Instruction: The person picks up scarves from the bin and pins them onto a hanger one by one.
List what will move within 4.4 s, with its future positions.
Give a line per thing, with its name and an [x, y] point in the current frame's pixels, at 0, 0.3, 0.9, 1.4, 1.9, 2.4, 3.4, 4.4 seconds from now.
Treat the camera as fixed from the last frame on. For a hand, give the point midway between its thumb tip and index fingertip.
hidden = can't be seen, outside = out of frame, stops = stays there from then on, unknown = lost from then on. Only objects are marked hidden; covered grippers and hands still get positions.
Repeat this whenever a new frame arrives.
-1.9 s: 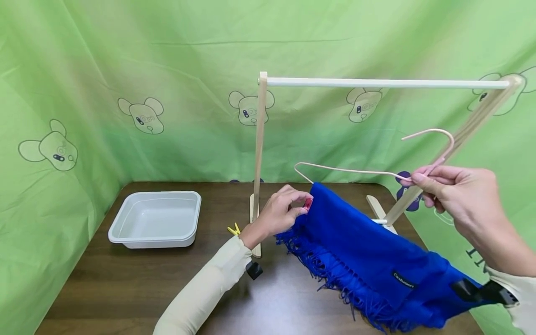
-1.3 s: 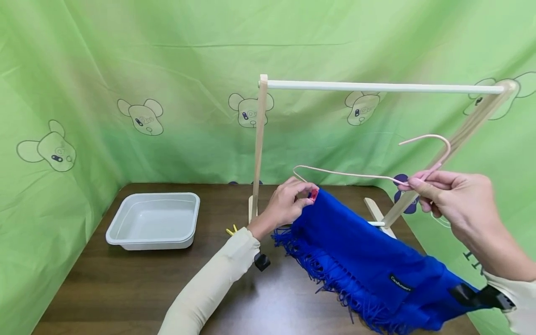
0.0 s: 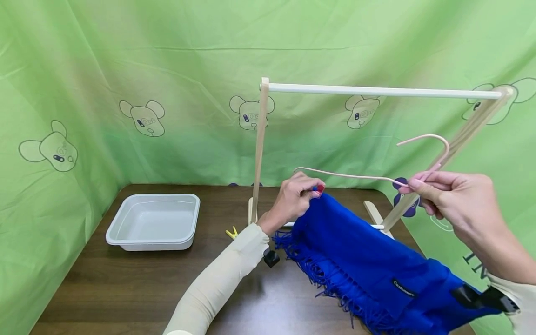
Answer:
pink wire hanger: [406, 185] [404, 185] [400, 188] [395, 187] [390, 186] [387, 190] [388, 199] [394, 194]
red clothespin: [320, 188] [318, 192] [316, 190] [315, 192] [314, 195] [313, 194] [317, 199] [321, 193]
left hand: [337, 189] [336, 190] [334, 185] [333, 186] [331, 188] [330, 188] [304, 220] [260, 231]
right hand: [420, 185] [417, 185] [415, 188] [410, 187] [406, 184] [403, 188] [404, 199] [409, 192]

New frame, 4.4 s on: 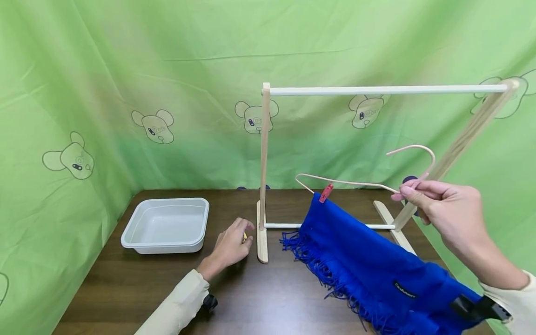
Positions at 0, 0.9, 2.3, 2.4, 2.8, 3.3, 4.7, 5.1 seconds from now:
yellow clothespin: [245, 237] [243, 236] [244, 237] [244, 237] [244, 239] [263, 237] [342, 236] [366, 238]
left hand: [267, 232] [253, 230] [257, 234] [257, 234] [260, 237] [279, 237] [357, 234] [381, 237]

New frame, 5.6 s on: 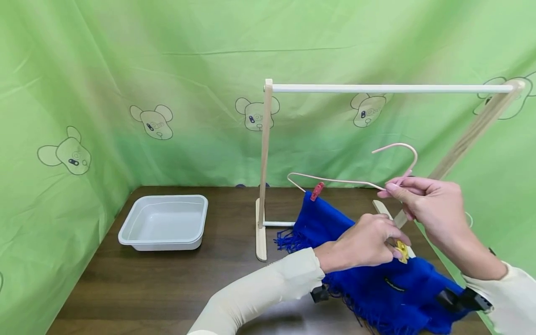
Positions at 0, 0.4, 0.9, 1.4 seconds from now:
pink wire hanger: [384, 189] [382, 189] [376, 188] [369, 187]
blue fringed scarf: [372, 274] [371, 279] [367, 281] [357, 265]
red clothespin: [317, 192] [315, 192] [309, 192] [302, 190]
yellow clothespin: [402, 251] [414, 257] [416, 259] [410, 252]
left hand: [418, 250] [431, 256] [433, 259] [421, 259]
right hand: [400, 188] [398, 188] [392, 188] [383, 188]

